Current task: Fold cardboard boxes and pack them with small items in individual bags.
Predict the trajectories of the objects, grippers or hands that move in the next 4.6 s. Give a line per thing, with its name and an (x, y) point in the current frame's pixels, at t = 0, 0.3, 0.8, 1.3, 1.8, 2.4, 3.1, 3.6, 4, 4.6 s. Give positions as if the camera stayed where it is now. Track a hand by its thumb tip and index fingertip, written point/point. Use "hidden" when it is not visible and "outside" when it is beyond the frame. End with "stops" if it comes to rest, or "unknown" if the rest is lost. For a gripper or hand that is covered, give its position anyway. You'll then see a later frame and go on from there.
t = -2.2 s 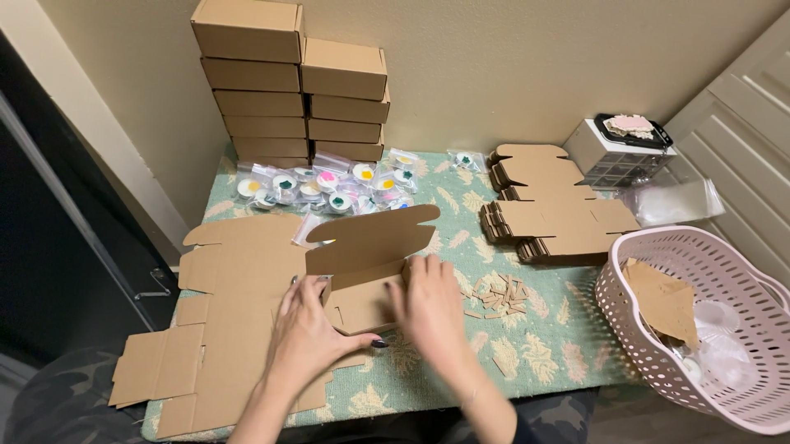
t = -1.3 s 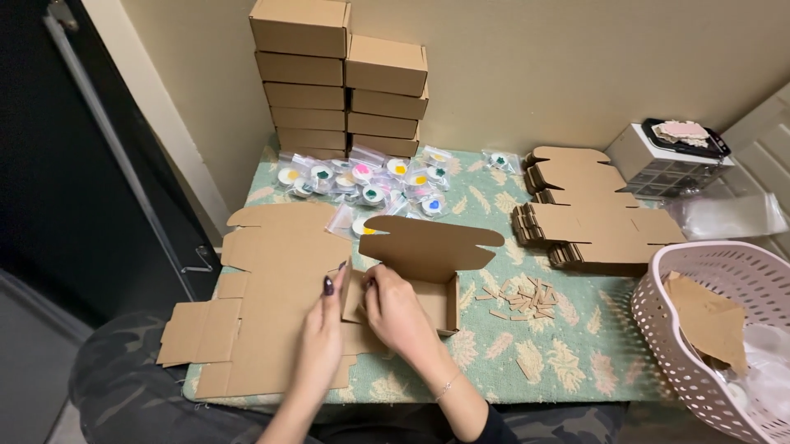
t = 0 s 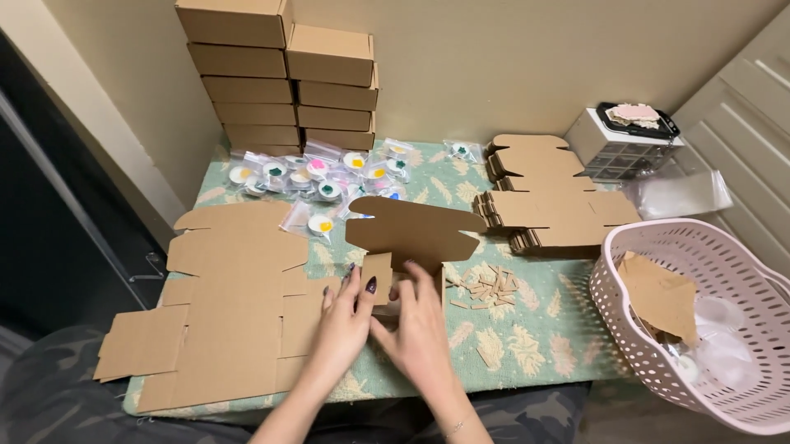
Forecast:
small brown cardboard mailer box: (407, 261) (407, 270) (403, 263) (399, 274) (212, 264) (316, 262) (340, 260) (316, 257) (303, 254) (305, 248)
bagged tealight with yellow decoration: (314, 223) (314, 223) (314, 223) (314, 223) (314, 223) (392, 236) (342, 284) (330, 272) (322, 260) (440, 233)
left hand: (373, 289)/(358, 269) (375, 278)/(364, 253) (379, 288)/(357, 262) (350, 284)/(343, 272) (178, 277)/(197, 282) (281, 251)/(280, 280) (309, 254)/(315, 254) (274, 245)/(283, 239) (267, 238)/(280, 233) (266, 238)/(268, 230)
right hand: (370, 315)/(394, 283) (367, 322)/(387, 309) (377, 316)/(409, 275) (431, 291)/(448, 267) (337, 247)/(343, 229) (388, 247)/(386, 229) (360, 302)/(337, 295) (341, 281)/(349, 264) (345, 261)/(349, 254) (580, 249)/(586, 225)

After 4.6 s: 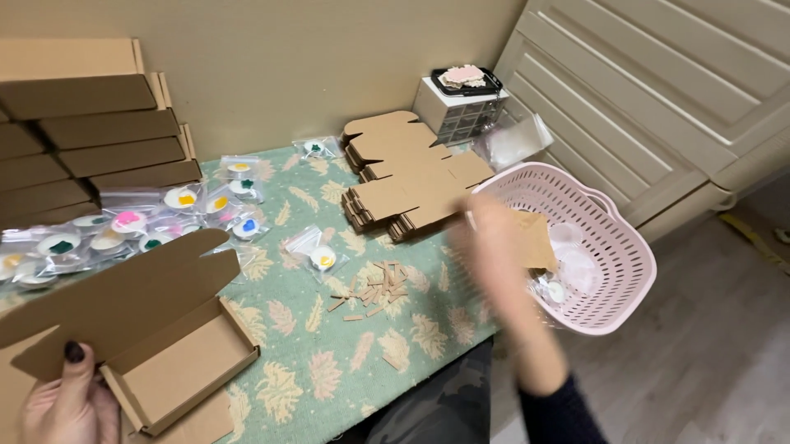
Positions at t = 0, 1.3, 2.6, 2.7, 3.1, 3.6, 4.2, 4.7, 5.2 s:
small brown cardboard mailer box: (154, 333) (168, 352) (177, 342) (182, 337) (183, 343) (182, 346) (151, 353) (126, 358) (128, 348)
sheet of brown packing paper: (533, 241) (169, 354) (113, 416) (126, 408) (126, 408) (126, 408) (126, 408) (113, 388) (122, 389)
bagged tealight with blue heart: (247, 226) hidden hidden hidden (249, 227) (286, 249) (280, 316) (248, 322) (248, 322)
bagged tealight with pink decoration: hidden hidden hidden hidden hidden (234, 223) (234, 223) (234, 223) (278, 206)
left hand: (79, 349)/(86, 331) (89, 355)/(119, 335) (91, 357)/(116, 336) (88, 358)/(120, 334) (86, 358)/(115, 330) (82, 360)/(115, 329) (245, 388)/(212, 360) (232, 385)/(198, 351) (209, 380)/(179, 350)
right hand: (455, 232)/(453, 208) (259, 355)/(212, 342) (196, 349)/(176, 334) (253, 255)/(250, 240) (255, 238)/(273, 226) (316, 241)/(313, 246) (324, 304)/(317, 294) (262, 231)/(275, 214) (287, 214)/(300, 190)

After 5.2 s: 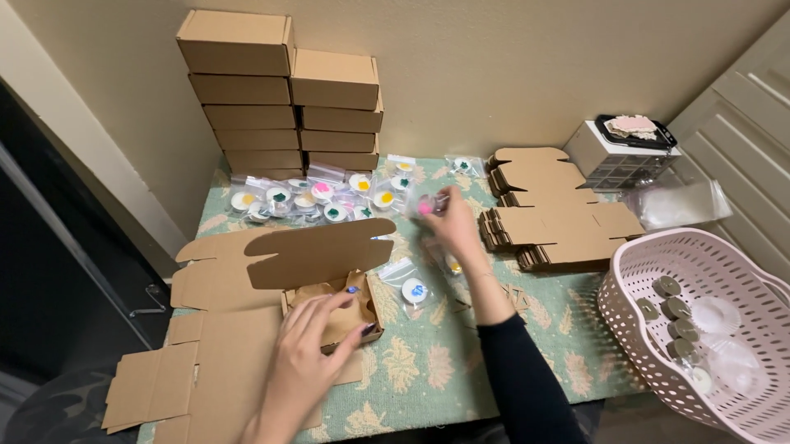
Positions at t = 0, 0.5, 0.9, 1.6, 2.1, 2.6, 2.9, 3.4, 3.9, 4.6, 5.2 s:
sheet of brown packing paper: (336, 311) (324, 313) (337, 322) (325, 326) stops
bagged tealight with blue heart: (411, 287) (411, 287) (411, 287) (411, 287) (411, 287) (406, 291) (406, 292) (348, 311) (324, 312) (322, 315) (325, 328)
bagged tealight with pink decoration: (423, 207) (424, 242) (437, 253) (327, 311) (322, 313) (311, 309) (316, 302) (299, 322) (292, 328) hidden hidden
left hand: (361, 331)/(346, 299) (360, 322)/(351, 287) (341, 327)/(328, 294) (319, 331)/(318, 303) (340, 340)/(323, 309) (311, 329)/(328, 317) (313, 325)/(328, 304) (320, 345)/(321, 326) (318, 344)/(301, 322) (303, 314)/(295, 286) (314, 296)/(320, 284)
right hand: (424, 216)/(439, 198) (443, 250)/(436, 230) (461, 248)/(451, 235) (342, 317)/(334, 308) (348, 300)/(334, 303) (412, 298)/(422, 282) (400, 308)/(422, 284) (361, 316)/(369, 294) (331, 314)/(351, 304) (443, 270)/(469, 246) (453, 259)/(464, 248)

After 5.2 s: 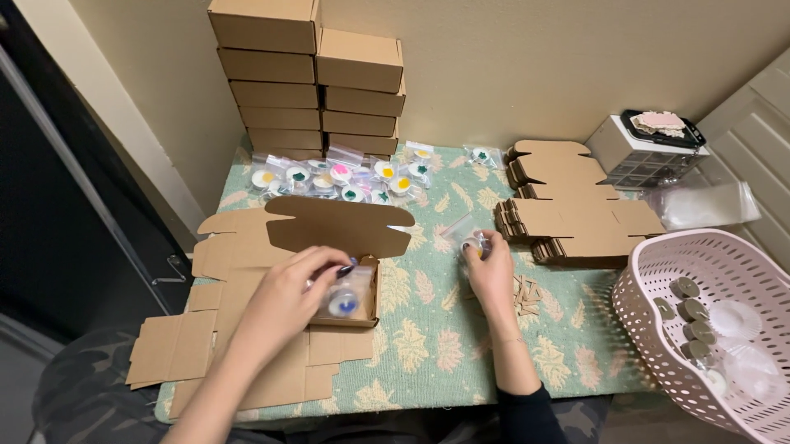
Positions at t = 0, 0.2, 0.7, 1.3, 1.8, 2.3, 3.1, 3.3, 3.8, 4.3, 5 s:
small brown cardboard mailer box: (339, 259) (344, 266) (347, 259) (344, 259) (344, 259) (347, 272) (352, 310) (352, 309) (372, 304) (384, 304) (383, 312)
bagged tealight with yellow decoration: (470, 242) (471, 241) (479, 246) (407, 273) (347, 288) (351, 297) hidden hidden hidden hidden hidden
bagged tealight with blue heart: (343, 300) (348, 307) (367, 290) (368, 297) (369, 303) (369, 310) hidden hidden hidden hidden hidden
left hand: (333, 269)/(340, 258) (353, 271)/(359, 262) (351, 281)/(358, 250) (345, 297)/(345, 272) (320, 303)/(324, 284) (294, 250)/(277, 217) (310, 350)/(305, 280) (333, 337)/(334, 258) (347, 322)/(332, 279) (366, 325)/(332, 270) (367, 332)/(343, 287)
right hand: (470, 246)/(482, 236) (469, 246)/(478, 237) (481, 252)/(496, 235) (418, 288)/(417, 254) (359, 284)/(358, 266) (393, 241)/(399, 234) (388, 351)/(383, 306) (383, 340)/(388, 298) (424, 309)/(433, 253) (439, 302)/(434, 280) (440, 312)/(430, 287)

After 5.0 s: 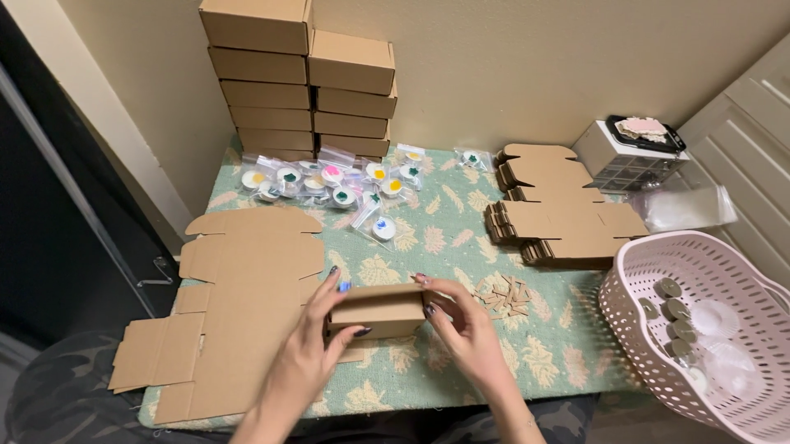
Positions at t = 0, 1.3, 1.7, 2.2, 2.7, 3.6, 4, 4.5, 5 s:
small brown cardboard mailer box: (377, 311) (360, 43) stops
flat cardboard box blank: (244, 308) (244, 308) (244, 308) (244, 308) (250, 302) (255, 312) (319, 278) (332, 245) (364, 241)
left hand: (361, 331)/(337, 286) (235, 97)/(189, 80) (256, 55)/(208, 50) (247, 56)/(198, 47) (286, 307)/(258, 249) (310, 325)/(246, 249) (253, 280)/(217, 248) (268, 261)/(267, 254) (250, 267)/(243, 249)
right hand: (433, 310)/(424, 286) (376, 68)/(400, 32) (360, 80)/(441, 45) (354, 92)/(423, 83) (307, 290)/(323, 257) (299, 247)/(303, 241) (380, 205)/(369, 201) (430, 240)/(446, 218) (452, 255)/(443, 248)

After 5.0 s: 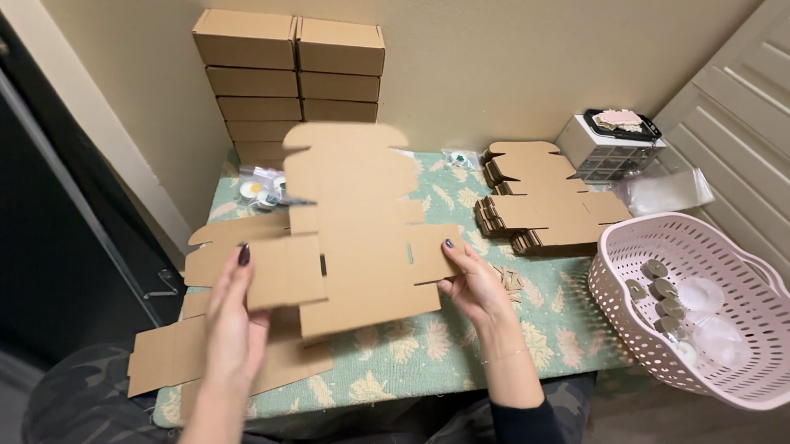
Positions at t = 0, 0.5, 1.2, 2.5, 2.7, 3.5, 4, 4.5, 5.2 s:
flat cardboard box blank: (360, 234) (359, 237) (392, 248) (394, 271) (395, 269) (398, 270) (398, 270) (405, 257) (398, 270)
left hand: (255, 262)/(248, 247) (318, 294)/(304, 249) (346, 304)/(350, 290) (363, 323)/(350, 316) (376, 336)/(346, 316) (359, 319)/(363, 332) (385, 333)/(384, 326) (385, 301)/(381, 283) (384, 298)/(362, 259)
right hand: (445, 245)/(437, 240) (427, 273)/(435, 237) (465, 293)/(485, 256) (412, 360)/(398, 330) (414, 356)/(400, 334) (431, 349)/(435, 328) (438, 318)/(456, 276) (435, 293)/(449, 264) (420, 279)/(428, 261)

